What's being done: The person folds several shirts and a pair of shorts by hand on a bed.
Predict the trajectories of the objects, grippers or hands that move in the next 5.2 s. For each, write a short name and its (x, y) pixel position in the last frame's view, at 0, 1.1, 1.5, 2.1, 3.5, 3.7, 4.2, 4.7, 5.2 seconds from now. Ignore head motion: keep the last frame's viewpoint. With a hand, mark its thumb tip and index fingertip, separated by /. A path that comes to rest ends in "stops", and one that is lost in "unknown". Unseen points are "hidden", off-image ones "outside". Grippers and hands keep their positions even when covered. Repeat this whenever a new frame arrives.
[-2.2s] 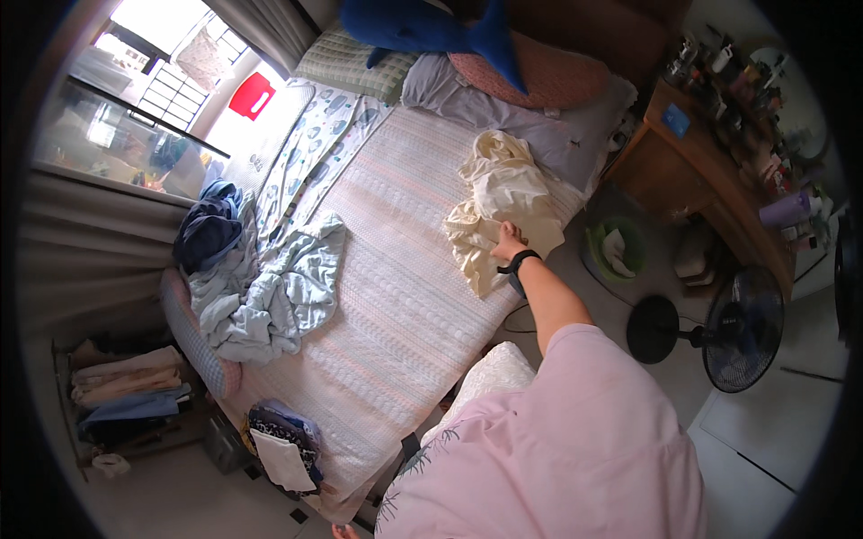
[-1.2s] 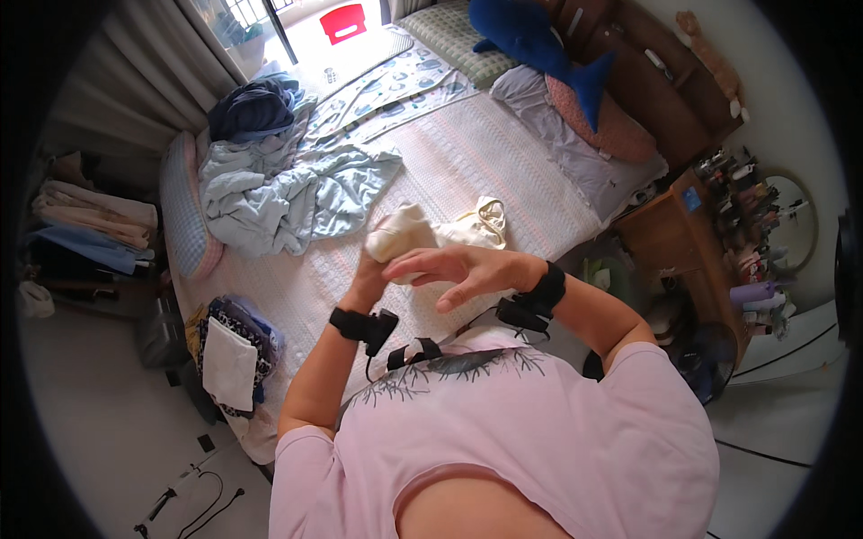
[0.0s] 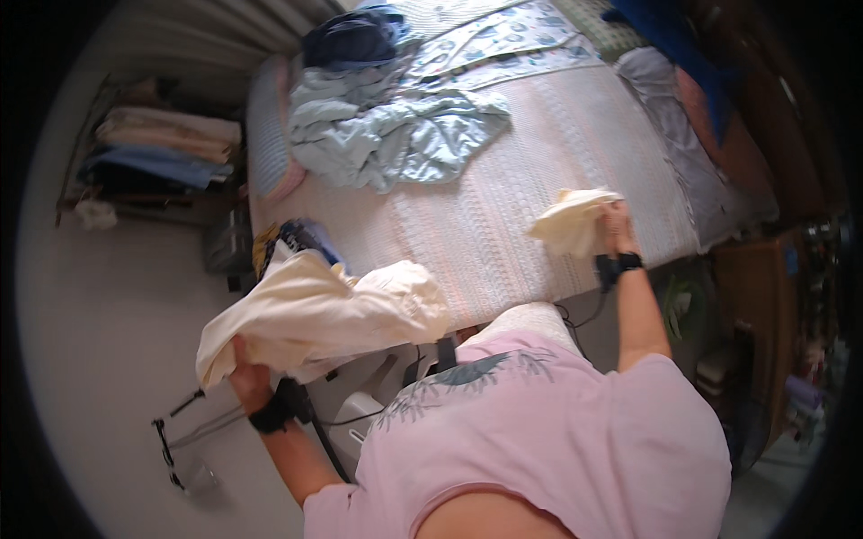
cream button-up shirt: (324, 313) (335, 292) (384, 254) (413, 256) (373, 301) (358, 294) (340, 316) (347, 279) (374, 290)
cream shorts: (573, 222) (566, 272) stops
left hand: (232, 339)/(230, 319) (283, 341)/(283, 330) (380, 295)/(388, 263) (352, 245)/(362, 235) (363, 283)/(349, 240) (322, 275)/(319, 251) (303, 310)/(302, 290) (275, 286)/(278, 273) (340, 269)/(348, 245)
right hand: (598, 203)/(598, 199) (415, 178)/(397, 163) (379, 220)/(359, 198) (462, 212)/(448, 193) (357, 245)/(332, 222) (362, 244)/(340, 216) (394, 267)/(372, 243) (414, 189)/(401, 160) (386, 239)/(379, 222)

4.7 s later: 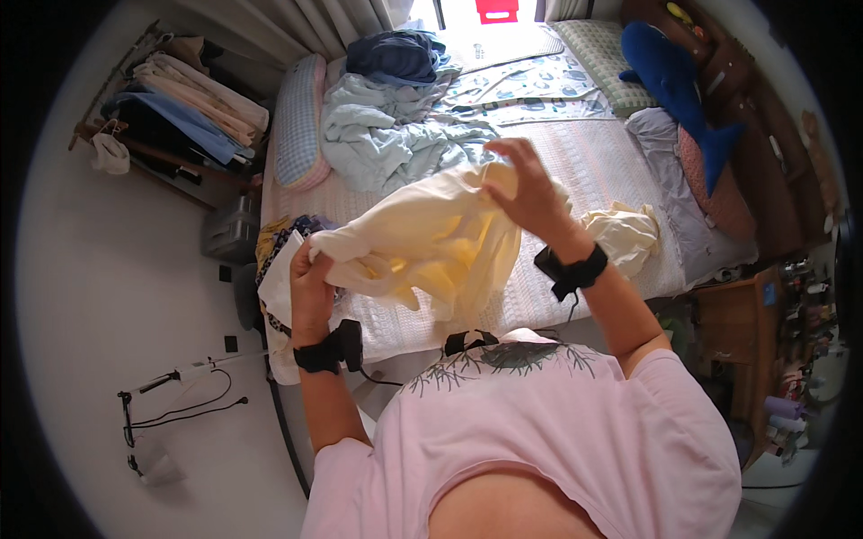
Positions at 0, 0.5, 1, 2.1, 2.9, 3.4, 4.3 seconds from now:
cream button-up shirt: (425, 243) (442, 262) (426, 238) (448, 241) (446, 241) (477, 231) (556, 220)
left hand: (328, 248)/(334, 236) (408, 239)/(416, 220) (322, 236)/(329, 233) (324, 259)/(306, 224) (347, 272)/(342, 243) (414, 281)/(406, 244) (499, 263)/(491, 211)
right hand: (489, 179)/(490, 151) (454, 219)/(450, 204) (517, 166)/(517, 160) (549, 157)/(537, 149) (523, 165)/(515, 154) (532, 147)/(523, 138) (612, 148)/(602, 134)

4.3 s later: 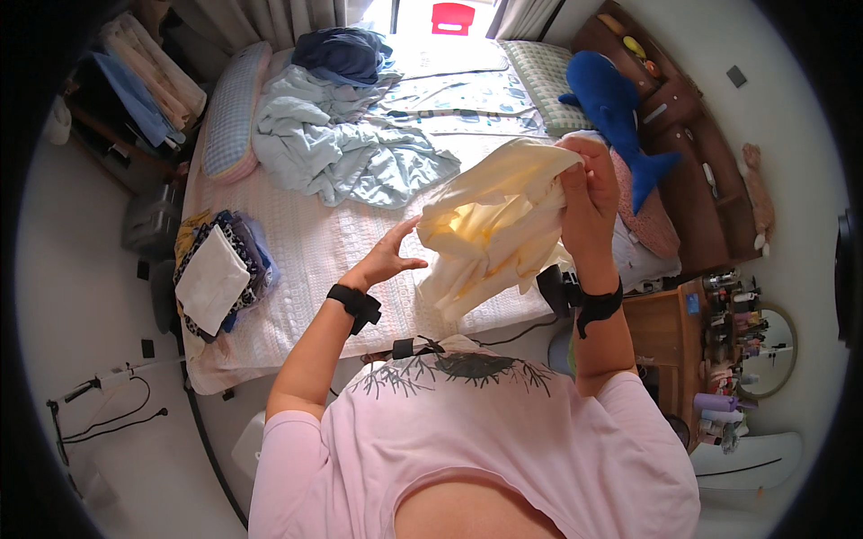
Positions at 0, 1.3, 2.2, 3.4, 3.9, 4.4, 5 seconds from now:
cream button-up shirt: (492, 226) (458, 325) (393, 277) (401, 281) (404, 279) (403, 280) (405, 272)
left hand: (427, 268)/(421, 216) (317, 320)/(326, 305) (349, 339)/(347, 338) (363, 345)/(358, 342) (301, 299)/(296, 309) (287, 300)/(286, 304) (329, 285)/(319, 276)
right hand: (566, 159)/(557, 145) (610, 262)/(614, 256) (452, 336)/(461, 334) (465, 339)/(465, 339) (496, 256)/(509, 257) (503, 236)/(509, 241) (470, 235)/(470, 222)

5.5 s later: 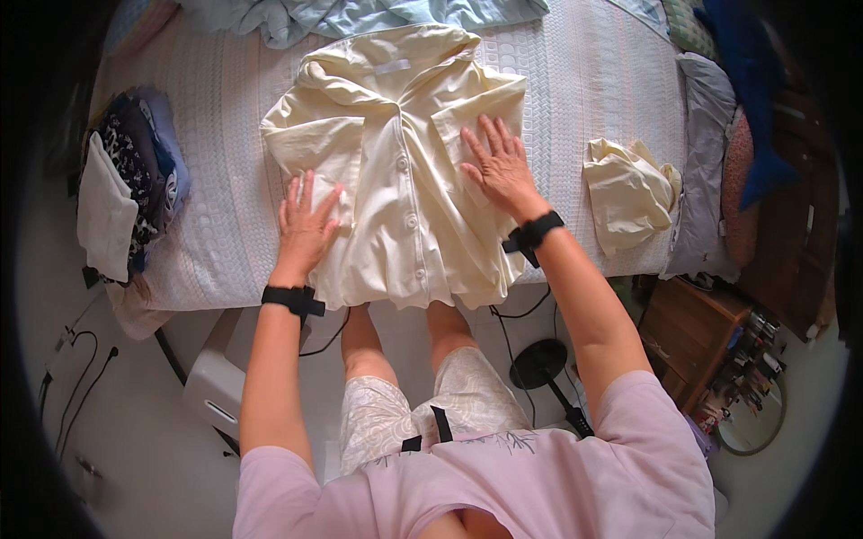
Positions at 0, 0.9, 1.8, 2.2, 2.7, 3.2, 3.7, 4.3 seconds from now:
cream button-up shirt: (401, 172) (402, 194) (402, 196) (402, 198) (405, 186) (405, 193) (403, 175) (401, 198)
left hand: (329, 220)/(337, 191) (309, 296)/(303, 294) (393, 301)/(387, 302) (356, 304)/(356, 303) (331, 300)/(323, 298) (316, 310)/(312, 311) (333, 309)/(327, 305) (315, 332)/(315, 319)
right hand: (469, 165)/(468, 130) (533, 263)/(534, 260) (504, 294)/(504, 303) (513, 300)/(521, 290) (430, 294)/(441, 289) (444, 299)/(444, 294) (497, 242)/(511, 238) (518, 281)/(509, 281)

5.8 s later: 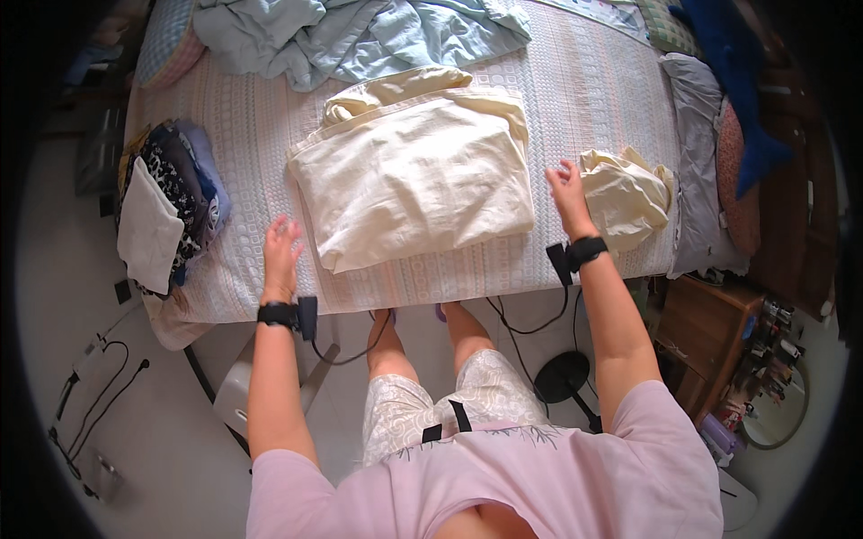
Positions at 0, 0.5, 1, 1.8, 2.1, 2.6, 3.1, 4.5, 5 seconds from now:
cream button-up shirt: (411, 172) (418, 200) (425, 244) (427, 246) (429, 244) (430, 247) (419, 250) (424, 243) (428, 245)
left hand: (289, 225)/(286, 220) (326, 268)/(317, 265) (326, 231)/(316, 221) (332, 185)/(345, 188) (362, 193)/(360, 189) (348, 191)/(345, 188) (345, 197)/(344, 187) (348, 186)/(349, 170) (353, 178)/(355, 184)
right hand: (543, 168)/(557, 161) (527, 221)/(526, 216) (506, 195)/(511, 176) (489, 136)/(483, 138) (481, 145)/(478, 140) (487, 156)/(484, 153) (417, 173)/(412, 159) (368, 208)/(380, 204) (404, 197)/(405, 178)

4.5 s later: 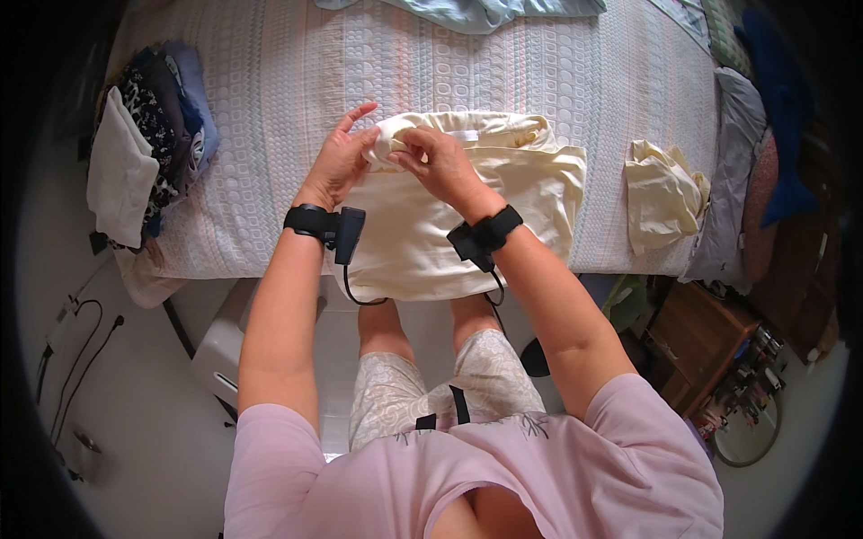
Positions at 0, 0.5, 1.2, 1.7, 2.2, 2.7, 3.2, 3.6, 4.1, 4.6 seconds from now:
cream button-up shirt: (452, 205) (455, 208) (455, 204) (455, 204) (455, 204) (447, 204) (400, 207) (386, 208) (386, 214) (393, 202)
left hand: (374, 127)/(375, 107) (378, 118)/(378, 125) (448, 229)/(457, 196) (431, 256)/(444, 212) (405, 288)/(403, 241) (548, 292)/(521, 234) (415, 279)/(404, 251) (368, 285)/(356, 258) (347, 294)/(357, 281) (434, 291)/(440, 296)
right hand: (396, 157)/(412, 153) (444, 150)/(451, 127) (460, 227)/(460, 188) (526, 204)/(545, 172) (553, 219)/(577, 200) (551, 217)/(542, 209) (369, 229)/(382, 188) (411, 203)/(392, 163) (424, 151)/(417, 112) (434, 236)/(443, 243)

